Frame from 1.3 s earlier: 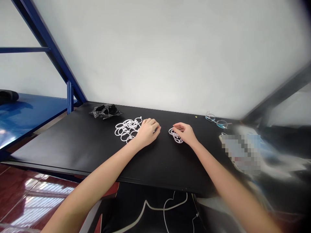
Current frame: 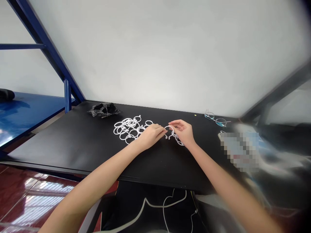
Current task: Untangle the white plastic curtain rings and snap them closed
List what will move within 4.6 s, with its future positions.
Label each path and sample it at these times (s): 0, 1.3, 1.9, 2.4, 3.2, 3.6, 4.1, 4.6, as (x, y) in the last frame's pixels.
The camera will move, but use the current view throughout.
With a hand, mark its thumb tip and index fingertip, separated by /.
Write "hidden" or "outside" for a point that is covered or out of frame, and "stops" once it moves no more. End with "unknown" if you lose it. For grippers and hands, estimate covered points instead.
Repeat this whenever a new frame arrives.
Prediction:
white curtain ring: (169, 132) (160, 134) hidden hidden hidden hidden hidden hidden
white curtain ring: hidden hidden hidden (173, 133) (164, 127) (161, 130) (160, 135) hidden
left hand: (166, 131)/(165, 135) (159, 128)/(158, 135) (164, 128)/(156, 129) (163, 128)/(158, 130) (163, 124)/(163, 127) (163, 127)/(165, 125) (159, 131)/(157, 138) (159, 124)/(155, 131)
right hand: (169, 125)/(171, 124) (162, 135)/(160, 137) (174, 129)/(178, 126) (175, 131)/(177, 126) (163, 134)/(164, 131) (166, 133)/(163, 134) (163, 138)/(158, 138) (174, 127)/(175, 128)

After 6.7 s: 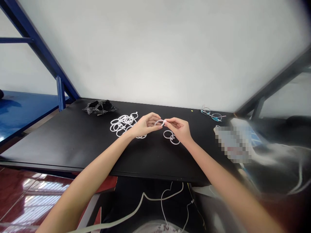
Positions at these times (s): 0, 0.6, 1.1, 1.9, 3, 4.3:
white curtain ring: (159, 124) (155, 127) (159, 132) hidden hidden hidden
white curtain ring: hidden hidden hidden (168, 134) (157, 129) hidden
white curtain ring: hidden hidden hidden (175, 140) hidden (170, 130)
left hand: (161, 128)/(161, 121) (156, 119)/(158, 123) (158, 129)/(159, 132) (156, 127)/(154, 126) (161, 125)/(163, 128) (163, 133)/(167, 127)
right hand: (165, 124)/(165, 122) (158, 130)/(156, 130) (159, 137)/(156, 136) (168, 131)/(172, 133) (161, 129)/(159, 129) (168, 128)/(171, 130)

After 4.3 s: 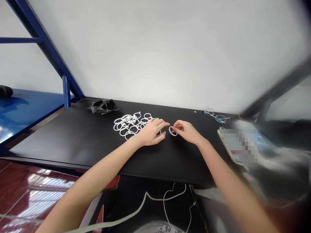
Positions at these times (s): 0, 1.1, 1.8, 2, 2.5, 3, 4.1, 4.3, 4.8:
pile of white curtain rings: (129, 125) (129, 125) (129, 125) (129, 125) (143, 128) (146, 132) (160, 124) (158, 123) (154, 127)
white curtain ring: (173, 131) (161, 135) hidden hidden hidden hidden hidden hidden hidden
left hand: (167, 133)/(170, 127) (160, 130)/(159, 135) (151, 112)/(152, 114) (137, 110)/(138, 110) (142, 110)/(145, 113) (145, 106)/(149, 106) (160, 131)/(159, 122) (155, 128)/(154, 119) (145, 119)/(144, 117)
right hand: (172, 129)/(174, 130) (162, 139)/(159, 140) (162, 130)/(161, 131) (162, 130)/(161, 129) (159, 132)/(158, 124) (163, 130)/(160, 124) (167, 126)/(166, 120) (169, 127)/(166, 117) (152, 121)/(152, 117)

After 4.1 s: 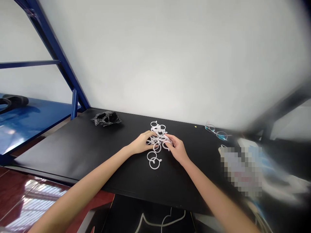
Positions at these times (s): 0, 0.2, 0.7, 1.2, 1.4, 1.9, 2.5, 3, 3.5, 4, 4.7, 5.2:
black plastic bag: (106, 118) (106, 118) (106, 118) (106, 118) (106, 118) (106, 118) (106, 118) (106, 118) (106, 118) (117, 119) (152, 126) (149, 122)
pile of white curtain rings: (158, 140) (154, 137) (150, 136) (154, 142) (152, 143) (155, 141) (156, 144) (155, 148) (150, 152) stops
handful of white curtain rings: hidden hidden hidden hidden hidden hidden hidden (165, 138) (163, 141) (163, 142) (175, 132) (153, 131)
left hand: (158, 146)/(158, 136) (153, 143)/(153, 133) (144, 133)/(144, 130) (148, 136)/(149, 131) (147, 136)/(150, 128) (154, 143)/(157, 134) (153, 141)/(154, 133) (143, 129)/(144, 123) (114, 114)/(106, 108) (112, 115)/(111, 113) (143, 130)/(148, 121) (143, 132)/(151, 123)
right hand: (165, 142)/(164, 135) (167, 143)/(165, 132) (151, 136)/(151, 131) (158, 128)/(158, 131) (160, 143)/(159, 133) (158, 142)/(156, 135) (164, 127)/(164, 127) (159, 142)/(162, 130) (159, 142)/(161, 136) (163, 142)/(162, 138) (170, 130)/(172, 128) (151, 126)/(153, 125)

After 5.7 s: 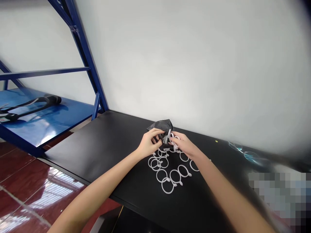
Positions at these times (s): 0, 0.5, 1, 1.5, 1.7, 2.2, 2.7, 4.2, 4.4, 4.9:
black plastic bag: (163, 129) (164, 129) (157, 130) (160, 131) (160, 132) (161, 135) (159, 134) (162, 129) (161, 134) (160, 138)
pile of white curtain rings: (168, 168) (168, 168) (168, 168) (168, 168) (168, 168) (168, 168) (162, 166) (171, 168) stops
handful of white curtain rings: (170, 137) (167, 139) (163, 139) (164, 140) (163, 140) (162, 139) hidden hidden hidden hidden
left hand: (160, 141)/(166, 133) (161, 140)/(165, 132) (159, 137)/(161, 130) (156, 140)/(164, 132) (155, 141)/(164, 132) (155, 140)/(162, 130) (152, 136)/(156, 125) (155, 139)/(165, 129) (158, 139)/(162, 127) (157, 137)/(161, 127)
right hand: (168, 138)/(166, 135) (165, 135)/(161, 131) (166, 144)/(166, 141) (169, 148)/(167, 149) (170, 148)/(169, 150) (165, 140)/(165, 145) (161, 167)/(154, 160) (160, 136)/(157, 136) stops

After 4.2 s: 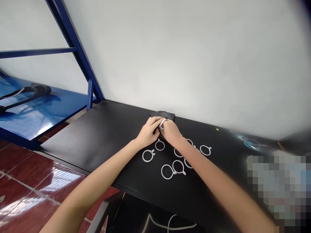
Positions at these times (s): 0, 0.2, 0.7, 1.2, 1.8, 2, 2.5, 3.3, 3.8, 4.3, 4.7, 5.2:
black plastic bag: (163, 118) (163, 124) (161, 128) (159, 127) (154, 127) stops
pile of white curtain rings: (175, 161) (175, 161) (175, 161) (175, 161) (175, 161) (175, 161) (175, 161) (182, 177) (183, 177) (161, 174) (146, 157) (149, 159)
left hand: (156, 129)/(166, 118) (159, 129)/(164, 116) (158, 127)/(162, 117) (157, 123)/(160, 119) (148, 119)/(150, 114) (149, 120)/(151, 117) (150, 121)/(151, 119) stops
right hand: (161, 126)/(158, 126) (161, 129)/(158, 127) (161, 128)/(160, 127) (164, 129)/(160, 129) (177, 125)/(177, 126) (182, 133)/(182, 133) (180, 142)/(180, 144) (176, 160)/(171, 157) (186, 166)/(181, 166) (166, 167)/(162, 165) (150, 150)/(147, 149) (154, 151)/(152, 151)

